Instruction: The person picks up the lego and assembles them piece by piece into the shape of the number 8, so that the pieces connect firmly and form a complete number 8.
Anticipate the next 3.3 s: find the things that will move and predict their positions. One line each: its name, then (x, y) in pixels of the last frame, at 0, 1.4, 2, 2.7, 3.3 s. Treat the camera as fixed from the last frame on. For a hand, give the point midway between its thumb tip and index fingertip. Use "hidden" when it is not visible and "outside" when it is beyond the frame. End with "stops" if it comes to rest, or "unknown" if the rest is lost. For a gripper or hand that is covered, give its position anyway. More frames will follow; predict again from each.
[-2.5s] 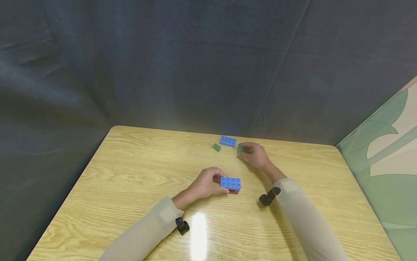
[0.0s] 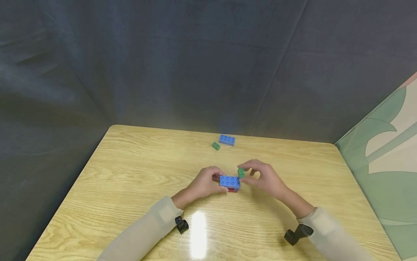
left hand: (232, 185) (232, 186) (232, 185) (227, 170) (223, 145)
right hand: (244, 175) (241, 182) stops

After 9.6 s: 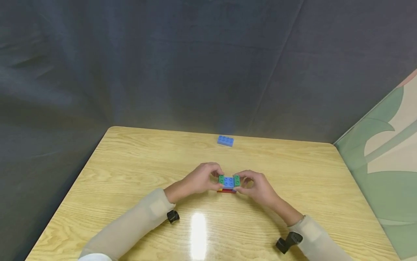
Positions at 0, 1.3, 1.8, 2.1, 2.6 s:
right hand: (239, 184) (239, 184) (241, 178) (245, 160) (242, 143)

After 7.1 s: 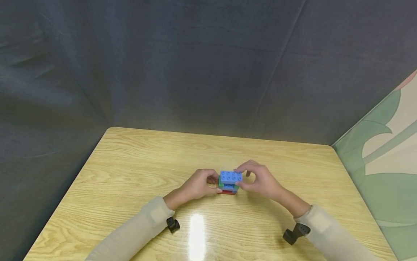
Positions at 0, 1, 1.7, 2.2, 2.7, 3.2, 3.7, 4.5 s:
small green lego brick: (237, 186) hidden hidden hidden hidden (237, 186) (237, 178) (234, 165)
small green lego brick: (221, 185) (221, 185) (221, 185) (221, 185) (221, 185) (223, 186) (221, 176) (220, 165)
blue 2x4 lego brick: (231, 177) (230, 178) (230, 179) (230, 179) (231, 179) (231, 178) (229, 168) (227, 159)
blue, yellow and red lego assembly: (228, 189) (228, 189) (228, 189) (228, 189) (228, 189) (228, 189) (227, 185) (226, 177)
left hand: (226, 187) (225, 187) (225, 188) (226, 187) (226, 185) (226, 181) (226, 171) (224, 162)
right hand: (241, 179) (236, 179) (235, 181) (238, 179) (242, 181) (244, 181) (243, 173) (240, 164)

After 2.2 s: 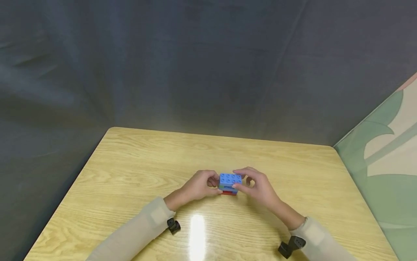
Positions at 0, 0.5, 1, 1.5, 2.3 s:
small green lego brick: hidden hidden (237, 187) (237, 178) (234, 166)
small green lego brick: (221, 187) (221, 187) (223, 186) (222, 177) (220, 166)
blue 2x4 lego brick: (231, 179) (231, 179) (232, 178) (230, 169) (227, 159)
blue, yellow and red lego assembly: (229, 191) (229, 191) (228, 190) (227, 186) (226, 178)
left hand: (226, 188) (226, 186) (227, 181) (226, 172) (225, 163)
right hand: (238, 180) (243, 182) (244, 181) (243, 174) (241, 164)

